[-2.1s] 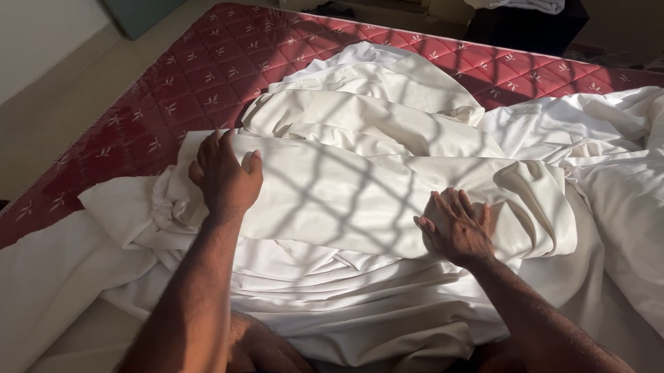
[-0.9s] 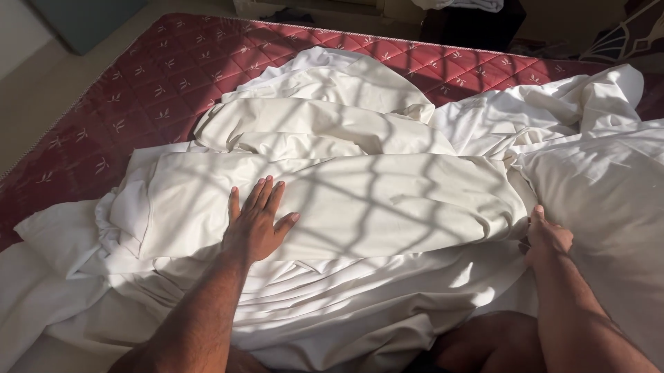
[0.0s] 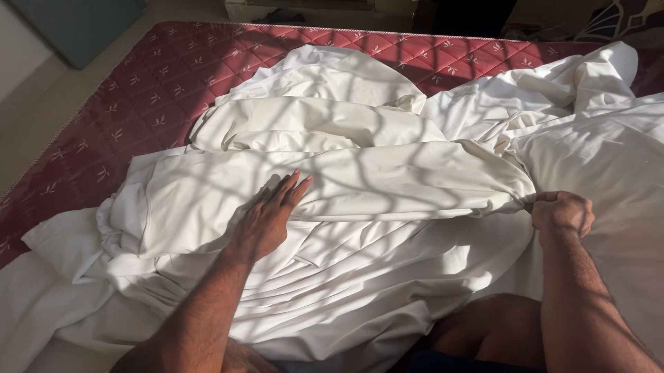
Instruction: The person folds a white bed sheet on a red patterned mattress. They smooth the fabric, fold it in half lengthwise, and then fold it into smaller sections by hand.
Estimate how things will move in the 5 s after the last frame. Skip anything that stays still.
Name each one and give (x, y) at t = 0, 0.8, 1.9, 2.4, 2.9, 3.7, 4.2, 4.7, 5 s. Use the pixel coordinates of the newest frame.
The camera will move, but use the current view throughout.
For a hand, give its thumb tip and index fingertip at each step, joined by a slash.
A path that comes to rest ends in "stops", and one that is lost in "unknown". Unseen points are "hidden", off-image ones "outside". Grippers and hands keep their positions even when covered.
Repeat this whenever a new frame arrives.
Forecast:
off-white bed sheet: (332, 176) (337, 180) (331, 186) (330, 190) (335, 187) (336, 184) (329, 186) stops
left hand: (278, 216)/(308, 184) (276, 216)/(303, 190) (267, 187)/(228, 167) (267, 187)/(228, 168) (267, 189)/(229, 167) (284, 196)/(271, 171) (260, 180)/(218, 162) (312, 215)/(296, 178) (276, 204)/(245, 172)
right hand: (532, 209)/(533, 204) (533, 217)/(541, 198) (444, 175)/(463, 161) (495, 153)/(511, 173) (502, 136)/(504, 149) (422, 176)/(430, 154) (445, 176)/(465, 157) (416, 192)/(432, 164) (418, 203)/(448, 174)

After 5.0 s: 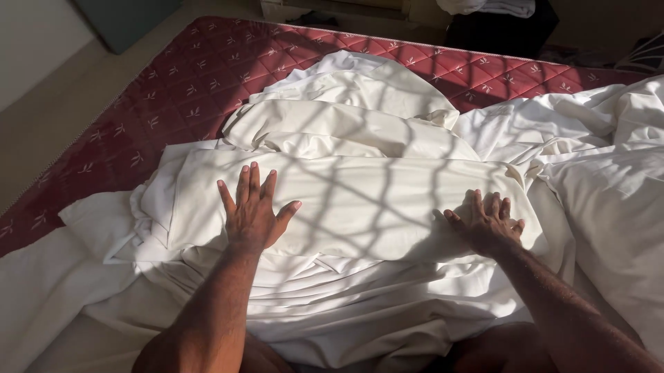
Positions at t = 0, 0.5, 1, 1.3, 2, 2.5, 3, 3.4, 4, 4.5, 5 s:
off-white bed sheet: (353, 192) (360, 191) (357, 180) (361, 191) (366, 202) (369, 207) (359, 194) (358, 188) (358, 198) stops
left hand: (301, 206)/(272, 172) (257, 214)/(215, 177) (244, 219)/(259, 180) (253, 217)/(259, 203) (227, 265)/(251, 216) (232, 233)/(231, 211) (235, 167)/(228, 152) (261, 178)/(247, 167) (217, 199)/(196, 213) (192, 188)/(182, 190) (169, 187)/(175, 184)
right hand: (442, 217)/(474, 190) (438, 257)/(424, 209) (448, 221)/(444, 199) (467, 239)/(455, 228) (467, 248)/(468, 240) (513, 216)/(504, 211) (473, 170)/(477, 150) (426, 203)/(436, 182) (505, 200)/(523, 214) (539, 202)/(536, 213) (540, 201)/(541, 214)

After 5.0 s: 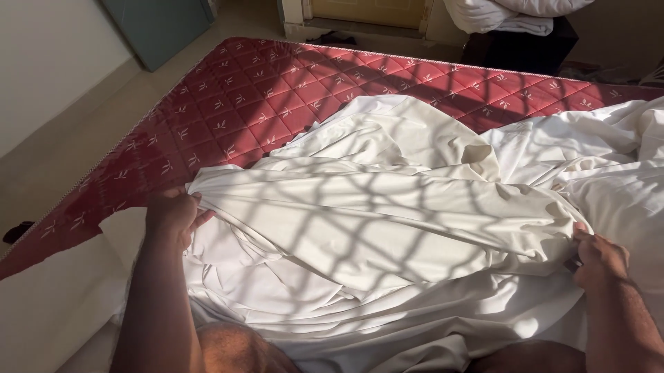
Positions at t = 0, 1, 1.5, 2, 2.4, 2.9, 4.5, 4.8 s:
off-white bed sheet: (384, 212) (383, 226) (385, 217) (382, 222) (396, 221) (395, 224) (385, 229) (388, 222)
left hand: (203, 197)/(208, 194) (213, 228)/(198, 223) (329, 209)/(312, 176) (317, 213)/(282, 185) (243, 192)/(228, 197) (215, 186)/(213, 199) (214, 216)/(204, 234) (208, 216)/(213, 220)
right hand: (575, 221)/(577, 235) (564, 234)/(581, 237) (459, 216)/(471, 192) (515, 210)/(531, 208) (582, 208)/(590, 228) (589, 207)/(593, 215) (646, 237)/(645, 245) (581, 237)/(585, 248)

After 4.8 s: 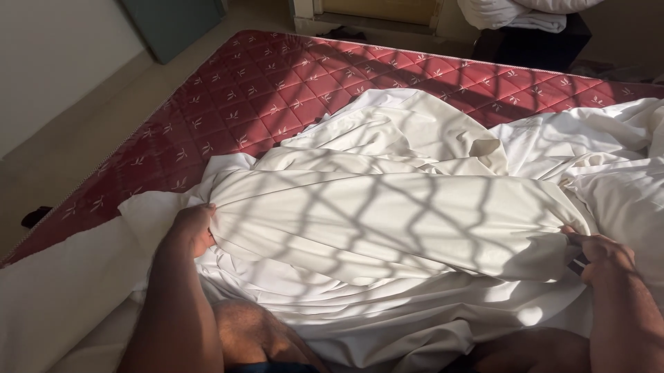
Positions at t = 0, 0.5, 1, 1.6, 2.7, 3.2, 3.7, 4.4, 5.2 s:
left hand: (212, 204)/(217, 209) (230, 202)/(217, 212) (323, 194)/(304, 163) (353, 226)/(314, 172) (295, 187)/(261, 175) (317, 189)/(297, 168) (271, 184)/(230, 180) (342, 227)/(316, 181) (359, 252)/(340, 192)
right hand: (577, 225)/(582, 236) (587, 222)/(585, 224) (428, 205)/(450, 177) (387, 257)/(382, 225) (453, 207)/(483, 189) (461, 203)/(476, 180) (511, 205)/(542, 213) (454, 209)/(488, 187) (387, 259)/(401, 202)

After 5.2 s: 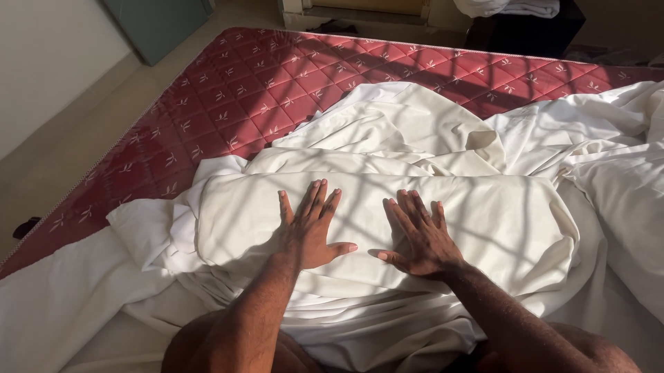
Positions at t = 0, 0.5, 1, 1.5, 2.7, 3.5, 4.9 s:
off-white bed sheet: (384, 216) (382, 213) (377, 214) (387, 216) (384, 215) (377, 214) (378, 203)
left hand: (351, 251)/(331, 189) (324, 225)/(303, 180) (301, 261)/(286, 183) (285, 257)/(259, 182) (277, 198)/(245, 173) (313, 270)/(307, 191) (309, 235)/(308, 187)
right hand: (380, 257)/(393, 198) (439, 228)/(451, 185) (483, 271)/(508, 196) (488, 257)/(537, 201) (475, 193)/(513, 181) (401, 269)/(403, 206) (408, 253)/(410, 208)

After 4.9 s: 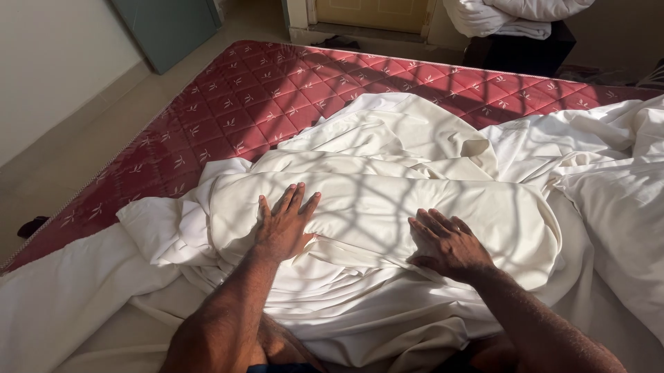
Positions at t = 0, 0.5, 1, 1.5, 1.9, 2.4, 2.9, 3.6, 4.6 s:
off-white bed sheet: (384, 210) (383, 208) (381, 193) (381, 203) (387, 190) (398, 200) (397, 219) (396, 224) (383, 203)
left hand: (316, 239)/(316, 193) (282, 257)/(285, 193) (280, 223)/(285, 187) (274, 268)/(281, 193) (267, 212)/(284, 178) (246, 187)/(253, 161) (276, 195)/(280, 183) (280, 253)/(268, 186) (270, 188)/(270, 160)
right hand: (412, 260)/(414, 215) (444, 247)/(443, 212) (476, 221)/(478, 200) (471, 232)/(474, 212) (488, 217)/(485, 194) (544, 181)/(556, 156) (467, 216)/(472, 195) (493, 239)/(523, 216) (489, 212)/(509, 190)

